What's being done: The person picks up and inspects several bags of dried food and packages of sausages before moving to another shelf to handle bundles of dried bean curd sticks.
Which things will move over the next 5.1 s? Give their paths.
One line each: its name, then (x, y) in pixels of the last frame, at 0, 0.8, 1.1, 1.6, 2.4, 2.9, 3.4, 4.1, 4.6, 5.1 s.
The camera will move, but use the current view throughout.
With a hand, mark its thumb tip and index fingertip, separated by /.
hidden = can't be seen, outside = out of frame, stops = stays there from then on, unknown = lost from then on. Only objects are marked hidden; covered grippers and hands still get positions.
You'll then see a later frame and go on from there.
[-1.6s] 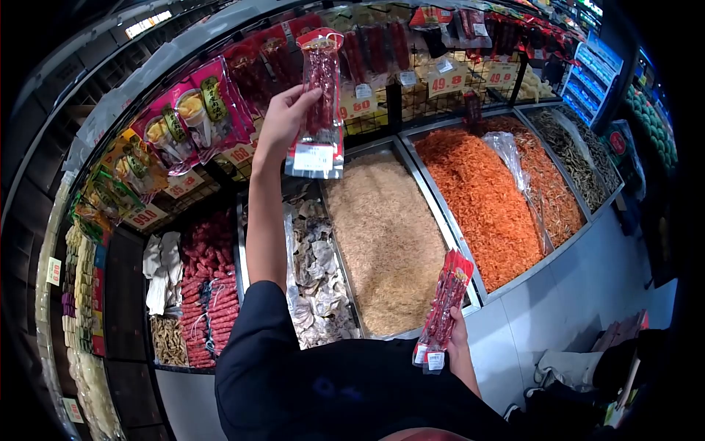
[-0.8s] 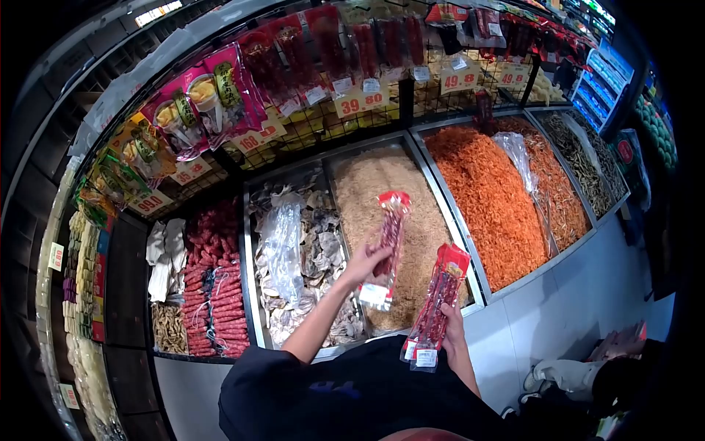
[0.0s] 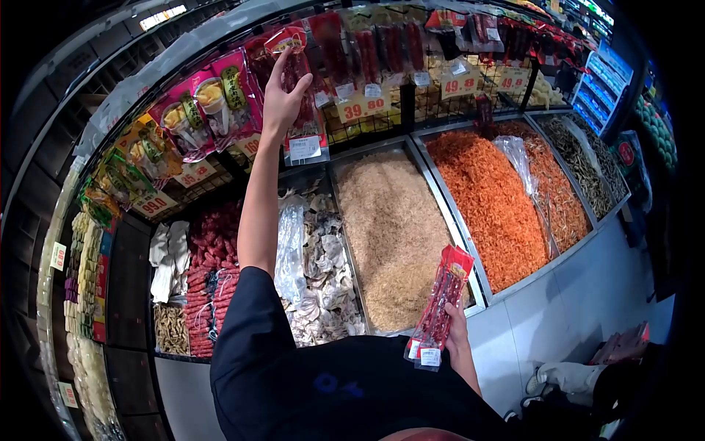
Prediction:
red sausage pack: (297, 97) (304, 94) (301, 80) (302, 61) stops
red sausage pack: (443, 305) (445, 307) (444, 307) (447, 308) (422, 303) (413, 299) (416, 298) (372, 210) (347, 83) (350, 85)
red sausage pack: hidden hidden hidden hidden hidden (447, 294) (440, 295) (434, 305) stops
left hand: (312, 76)/(291, 49) (314, 76)/(292, 49) (310, 63)/(294, 47) (325, 78)/(303, 63) (420, 307)/(420, 288) (406, 299)/(409, 285) (413, 302)/(415, 281) (378, 202)/(355, 171) (348, 55)/(331, 29) (352, 55)/(329, 31)
right hand: (443, 308)/(445, 290) (446, 309)/(448, 292) (445, 308)/(448, 292) (449, 309)/(451, 292) (429, 300)/(441, 285) (432, 305)/(448, 285) (425, 306)/(444, 282) (430, 309)/(444, 289) stops

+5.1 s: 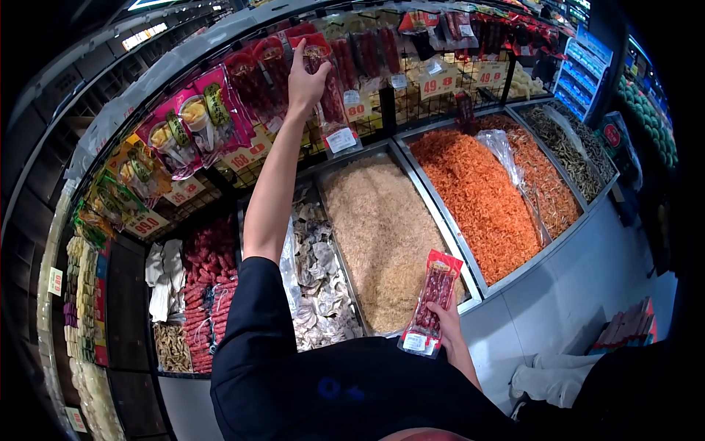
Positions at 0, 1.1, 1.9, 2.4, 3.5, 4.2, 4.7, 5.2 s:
red sausage pack: (327, 94) (326, 88) (311, 65) stops
red sausage pack: (433, 302) (434, 295) (432, 293) (402, 293) (280, 107) (279, 79) (276, 86) (279, 71)
left hand: (327, 65)/(304, 42) (326, 59)/(302, 35) (383, 177)/(381, 181) (407, 294)/(397, 274) (284, 77)/(263, 56) (288, 60)/(277, 51) (274, 64)/(260, 51) (392, 237)/(390, 238)
right hand: (429, 307)/(441, 286) (428, 305)/(439, 285) (426, 304)/(437, 285) (413, 303)/(428, 279) (427, 302)/(441, 281) (426, 300)/(440, 281) (426, 299)/(440, 277) (422, 297)/(436, 277)

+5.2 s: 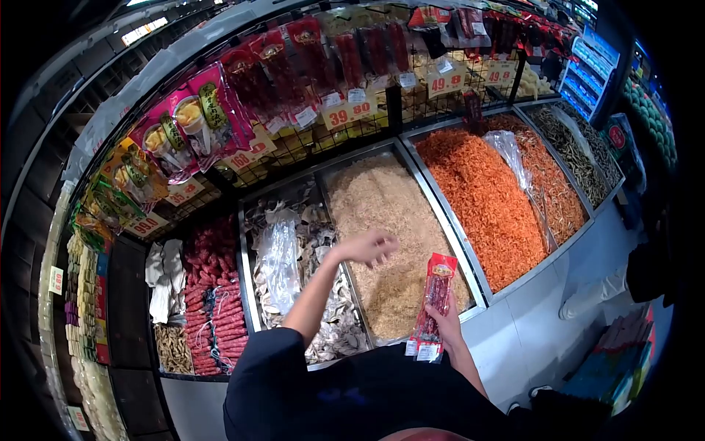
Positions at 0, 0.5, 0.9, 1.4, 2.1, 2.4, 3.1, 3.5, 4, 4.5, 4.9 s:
red sausage pack: (435, 303) (411, 302) (372, 231) (335, 96) (335, 83) (316, 66) stops
red sausage pack: hidden (428, 289) (444, 297) (444, 304) (443, 305) (444, 306) (412, 304) (358, 222) (281, 101) (282, 102) (283, 92)
left hand: (398, 248)/(396, 246) (410, 299)/(410, 287) (369, 218)/(348, 192) (329, 59)/(308, 36) (325, 51)/(304, 34) (322, 60)/(300, 42) (413, 286)/(412, 268) (351, 206)/(347, 188) (276, 69)/(257, 49) (279, 71)/(260, 50) (279, 63)/(259, 47)
right hand: (427, 308)/(442, 287) (421, 302)/(421, 287) (438, 305)/(444, 286) (438, 309)/(446, 290) (439, 310)/(446, 291) (440, 311)/(447, 292) (413, 316)/(410, 299) (424, 316)/(424, 296) (430, 316)/(429, 298) stops

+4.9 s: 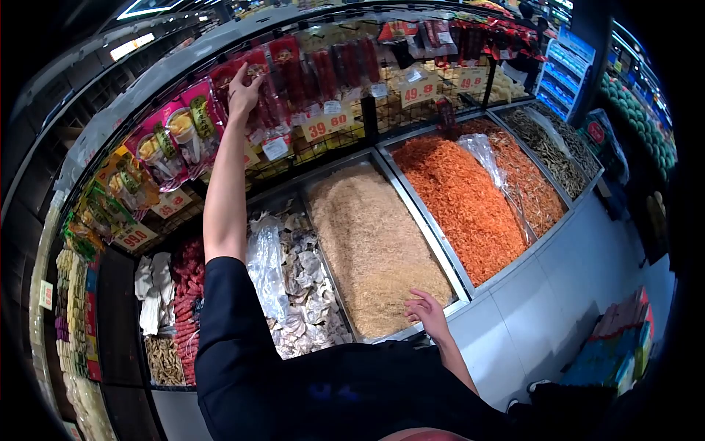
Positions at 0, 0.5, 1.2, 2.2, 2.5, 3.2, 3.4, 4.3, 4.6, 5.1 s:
left hand: (262, 78)/(244, 63) (305, 146)/(299, 135) (355, 365)/(355, 367) outside outside outside outside outside (166, 429)/(165, 427) (122, 348)/(123, 346)
right hand: (414, 308)/(412, 293) (423, 323)/(422, 309) (378, 376)/(378, 366) outside outside outside outside (131, 386)/(131, 384) (123, 379)/(122, 376) (117, 354)/(118, 353)

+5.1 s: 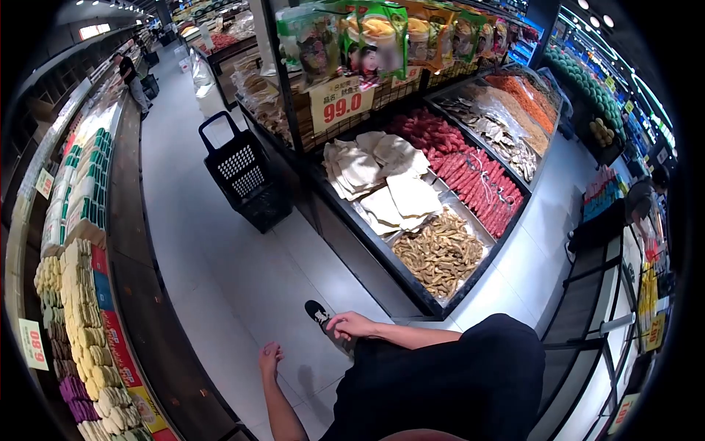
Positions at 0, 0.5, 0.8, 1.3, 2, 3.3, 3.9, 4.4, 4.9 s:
left hand: (272, 347)/(270, 344) (246, 354)/(245, 353) (211, 330)/(211, 329) (154, 205)/(156, 208) (159, 193)/(159, 195) (214, 105)/(215, 107) (256, 79)/(257, 82) (274, 53)/(277, 56) (275, 56)/(276, 60)
right hand: (335, 332)/(328, 330) (222, 239)/(221, 236) (231, 225)/(228, 223) (214, 237)/(218, 237) (209, 150)/(211, 145) (237, 60)/(240, 58) (249, 62)/(259, 55) (263, 55)/(274, 46) (259, 53)/(269, 47)

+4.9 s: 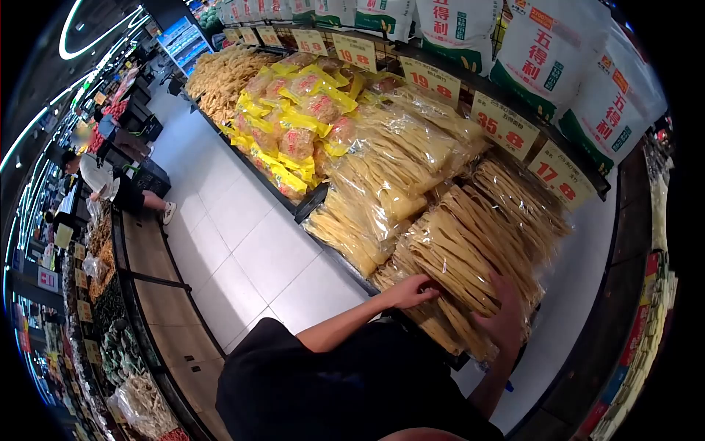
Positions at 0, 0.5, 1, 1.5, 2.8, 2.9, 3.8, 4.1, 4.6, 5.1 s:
bag of dried bean curd sticks: (468, 254) (468, 254) (468, 254) (468, 254) (468, 254) (468, 254) (468, 268) (479, 256) (528, 194) (533, 199)
right hand: (477, 316)/(493, 276) (535, 265)/(556, 229) (539, 213)/(547, 180) (532, 222)/(545, 192) (520, 233)/(523, 221) (511, 236)/(514, 224) (457, 299)/(463, 261) (485, 291)/(486, 256) (520, 217)/(521, 189) (510, 239)/(521, 218)

